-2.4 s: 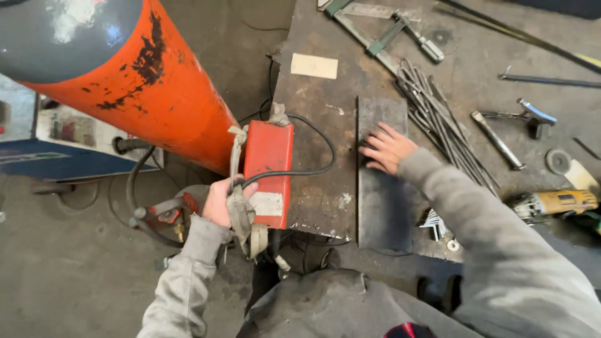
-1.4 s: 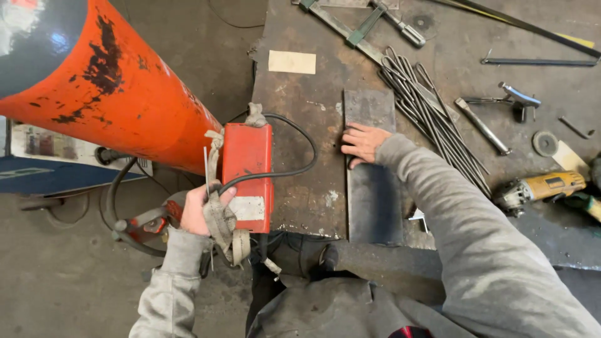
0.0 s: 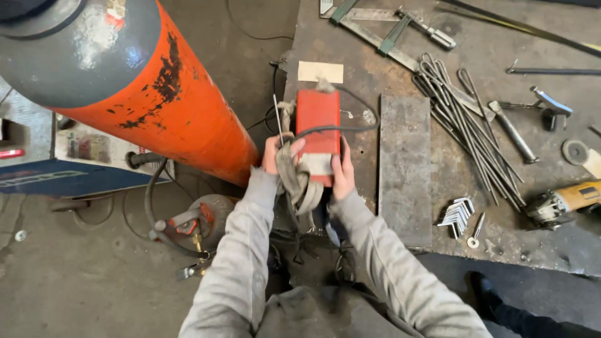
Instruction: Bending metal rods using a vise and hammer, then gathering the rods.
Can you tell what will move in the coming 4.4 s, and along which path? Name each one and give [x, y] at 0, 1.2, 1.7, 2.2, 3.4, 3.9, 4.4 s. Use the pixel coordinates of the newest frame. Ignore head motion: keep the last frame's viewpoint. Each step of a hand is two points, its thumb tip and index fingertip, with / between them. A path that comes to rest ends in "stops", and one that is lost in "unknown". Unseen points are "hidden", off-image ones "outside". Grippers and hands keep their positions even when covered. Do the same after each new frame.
black power cord with plug: [374, 122] [350, 138] [424, 160] hidden [401, 150] hidden hidden
electrode holder with welding rod: [282, 146] [252, 171] [259, 162] [271, 174] [258, 176] [271, 189] [265, 185]
left hand: [302, 145]/[298, 152] [266, 166]/[267, 168] [271, 161]/[274, 162] [282, 165]/[282, 161] [271, 173]/[267, 170] [275, 187]/[275, 179] [268, 197]/[266, 172]
right hand: [336, 157]/[339, 137] [337, 250]/[336, 253] outside/[517, 334] unknown

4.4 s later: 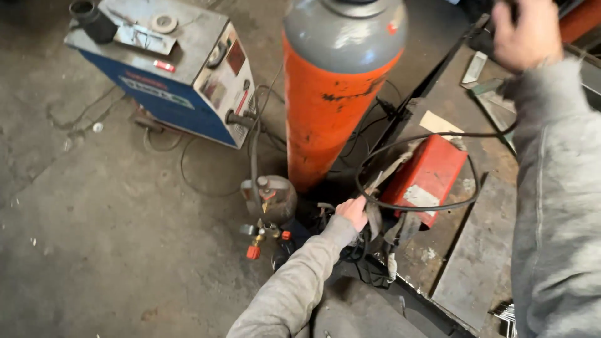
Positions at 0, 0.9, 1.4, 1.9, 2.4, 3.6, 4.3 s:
black power cord with plug: hidden [381, 124] [377, 128] [373, 132] [367, 138] stops
electrode holder with welding rod: [364, 199] [361, 198] [360, 196] [347, 200] [321, 221] [337, 302] outside
black welding cables: [368, 268] [368, 268] [368, 268] [368, 268] [368, 268] [350, 309] outside
left hand: [362, 210]/[372, 189] [360, 205]/[363, 190] [359, 203]/[362, 189] [352, 208]/[353, 195] [329, 219]/[329, 216] [350, 288]/[357, 285] outside

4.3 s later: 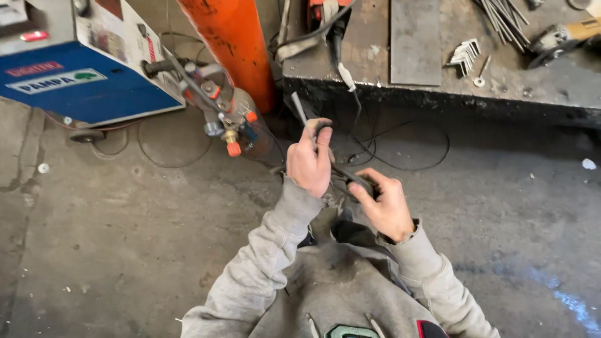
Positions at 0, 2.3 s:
electrode holder with welding rod: [317, 146] [351, 223]
left hand: [328, 129]/[330, 126] [357, 221]/[351, 219]

